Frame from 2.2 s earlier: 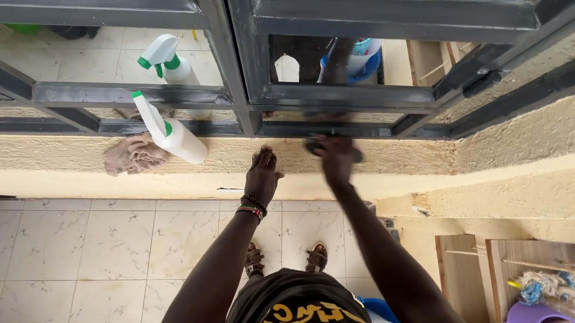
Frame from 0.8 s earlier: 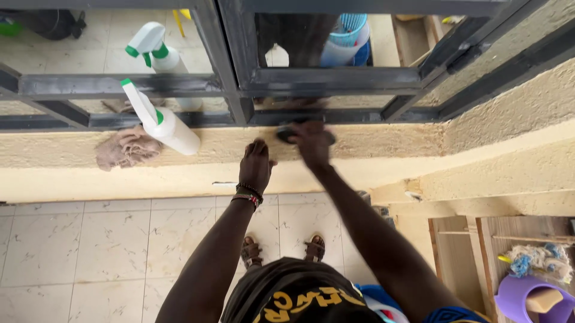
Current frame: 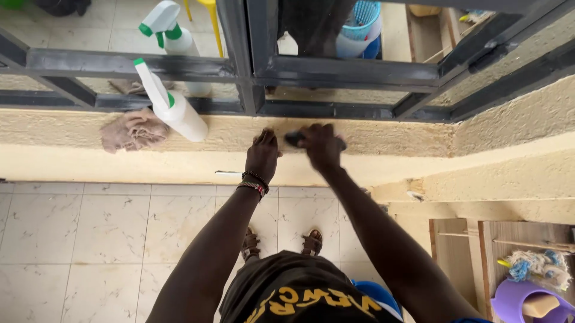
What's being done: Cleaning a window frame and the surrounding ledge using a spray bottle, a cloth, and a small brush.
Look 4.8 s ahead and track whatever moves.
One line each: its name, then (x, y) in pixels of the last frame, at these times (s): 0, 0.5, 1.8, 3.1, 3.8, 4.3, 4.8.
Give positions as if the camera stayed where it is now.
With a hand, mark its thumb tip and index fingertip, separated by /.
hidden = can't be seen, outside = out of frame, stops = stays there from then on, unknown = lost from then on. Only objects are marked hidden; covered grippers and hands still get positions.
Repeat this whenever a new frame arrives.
small black scrub brush: (314, 141) (360, 142) (315, 130) (367, 146) (424, 157) (377, 159) (404, 165)
left hand: (278, 150)/(274, 135) (280, 152)/(276, 138) (282, 155)/(274, 143) (305, 154)/(288, 134) (306, 155)/(291, 133) (352, 154)/(361, 143) (353, 151)/(356, 149)
right hand: (302, 143)/(303, 133) (342, 141)/(343, 127) (302, 134)/(307, 116) (355, 149)/(360, 135) (405, 143)/(414, 129) (389, 160)/(403, 141) (389, 163)/(407, 143)

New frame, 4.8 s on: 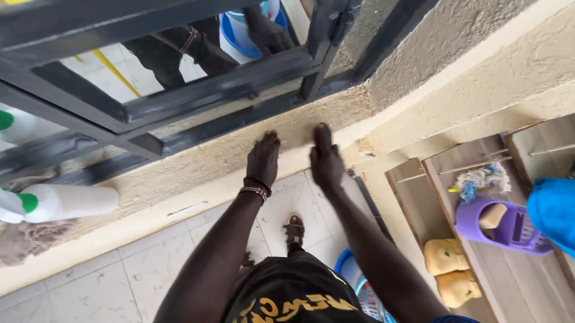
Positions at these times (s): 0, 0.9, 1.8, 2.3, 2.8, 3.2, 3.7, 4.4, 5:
small black scrub brush: (324, 146) (354, 126) (370, 109) (375, 122) (370, 102) (370, 117) (383, 111) (372, 122) (380, 123)
left hand: (275, 150)/(278, 146) (270, 147)/(275, 141) (308, 137)/(312, 126) (328, 132)/(332, 120) (325, 133)/(329, 121) (325, 130)/(332, 120) (332, 132)/(336, 122) (329, 129)/(333, 120) (328, 128)/(334, 120)
right hand: (311, 149)/(318, 125) (342, 120)/(351, 102) (364, 124)/(360, 97) (368, 129)/(363, 105) (357, 117)/(361, 87) (363, 131)/(363, 102) (368, 122)/(369, 91) (366, 141)/(369, 112) (371, 139)/(368, 109)

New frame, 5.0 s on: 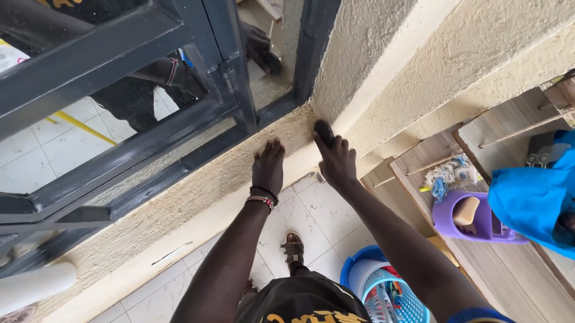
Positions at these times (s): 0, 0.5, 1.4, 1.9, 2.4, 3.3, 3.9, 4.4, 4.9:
small black scrub brush: (328, 141) (310, 120) (299, 119) (275, 138) (288, 142) (316, 130) (305, 124) (261, 156) (173, 227)
left hand: (276, 157)/(281, 147) (275, 161)/(279, 149) (242, 177)/(247, 155) (242, 173)/(247, 158) (240, 174)/(246, 154) (247, 171)/(250, 157) (245, 173)/(247, 159) (238, 176)/(243, 157) (171, 209)/(158, 209)
right hand: (323, 158)/(313, 131) (296, 136)/(303, 106) (275, 126)/(297, 101) (265, 136)/(288, 113) (273, 156)/(276, 122) (311, 147)/(308, 119) (293, 141)/(293, 113) (253, 174)/(251, 140) (168, 250)/(158, 198)

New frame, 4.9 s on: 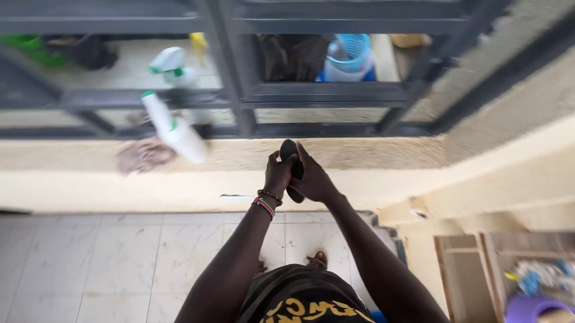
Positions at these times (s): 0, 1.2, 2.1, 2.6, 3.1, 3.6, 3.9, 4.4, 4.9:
small black scrub brush: (292, 169) (302, 186) (386, 179) (388, 178) (388, 179) (378, 184) (359, 180) (327, 177) (306, 177)
white and green spray bottle: (180, 135) (363, 173) (417, 211) (416, 200) (412, 202) (401, 203) (380, 204) (368, 203) (346, 207)
left hand: (296, 156)/(280, 151) (312, 197)/(304, 166) (384, 194)/(387, 159) (385, 192)/(390, 155) (385, 192)/(390, 158) (372, 195)/(383, 168) (358, 192)/(363, 166) (326, 187)/(325, 156) (305, 186)/(303, 156)
right hand: (287, 181)/(304, 140) (383, 166)/(389, 154) (440, 186)/(436, 190) (441, 175)/(439, 177) (434, 172)/(430, 174) (417, 173)/(413, 174) (389, 171)/(387, 176) (382, 171)/(379, 175) (347, 176)/(348, 180)

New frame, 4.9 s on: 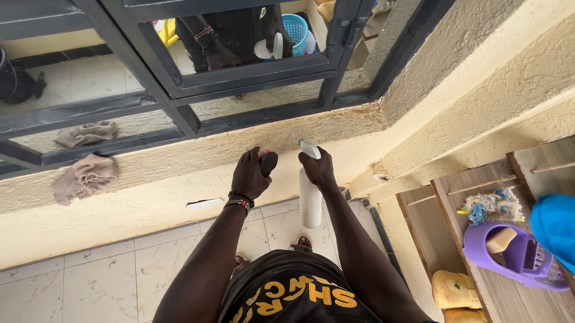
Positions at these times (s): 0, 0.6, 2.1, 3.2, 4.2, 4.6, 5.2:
small black scrub brush: (265, 166) (237, 177) (166, 202) (241, 155) (349, 121) (373, 110) (357, 124)
white and green spray bottle: (311, 187) (285, 191) (144, 149) (150, 164) stops
left hand: (266, 175)/(257, 147) (239, 185)/(226, 156) (181, 197)/(153, 196) (202, 155)/(205, 152) (292, 136)/(299, 124) (307, 139)/(311, 126) (334, 132)/(339, 120)
right hand: (303, 156)/(305, 160) (267, 166)/(272, 165) (112, 158)/(128, 119) (230, 144)/(245, 136) (341, 108)/(355, 105) (353, 109)/(373, 98) (348, 121)/(370, 105)

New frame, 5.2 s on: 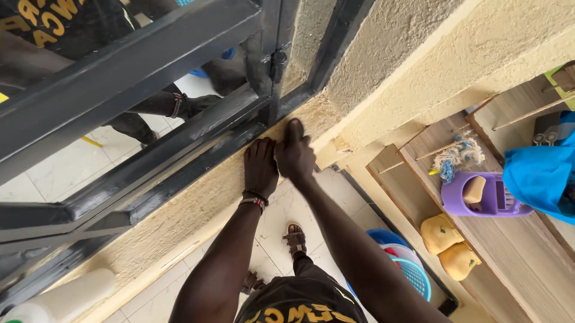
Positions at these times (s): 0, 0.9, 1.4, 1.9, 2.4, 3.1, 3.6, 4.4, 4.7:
small black scrub brush: (296, 139) (337, 125) (335, 127) (320, 129) (325, 131) (290, 145) (274, 154) (261, 171) (291, 148)
left hand: (273, 159)/(274, 144) (272, 162)/(276, 144) (274, 160)/(277, 142) (277, 161)/(281, 144) (274, 158)/(278, 140) (270, 160)/(273, 145) (227, 188)/(231, 169) (215, 211)/(211, 192) (202, 222)/(187, 207)
right hand: (285, 138)/(302, 114) (326, 132)/(328, 107) (323, 140)/(320, 112) (308, 138)/(316, 110) (319, 139)/(315, 109) (289, 148)/(291, 124) (269, 161)/(266, 134) (257, 178)/(253, 152) (277, 155)/(277, 128)

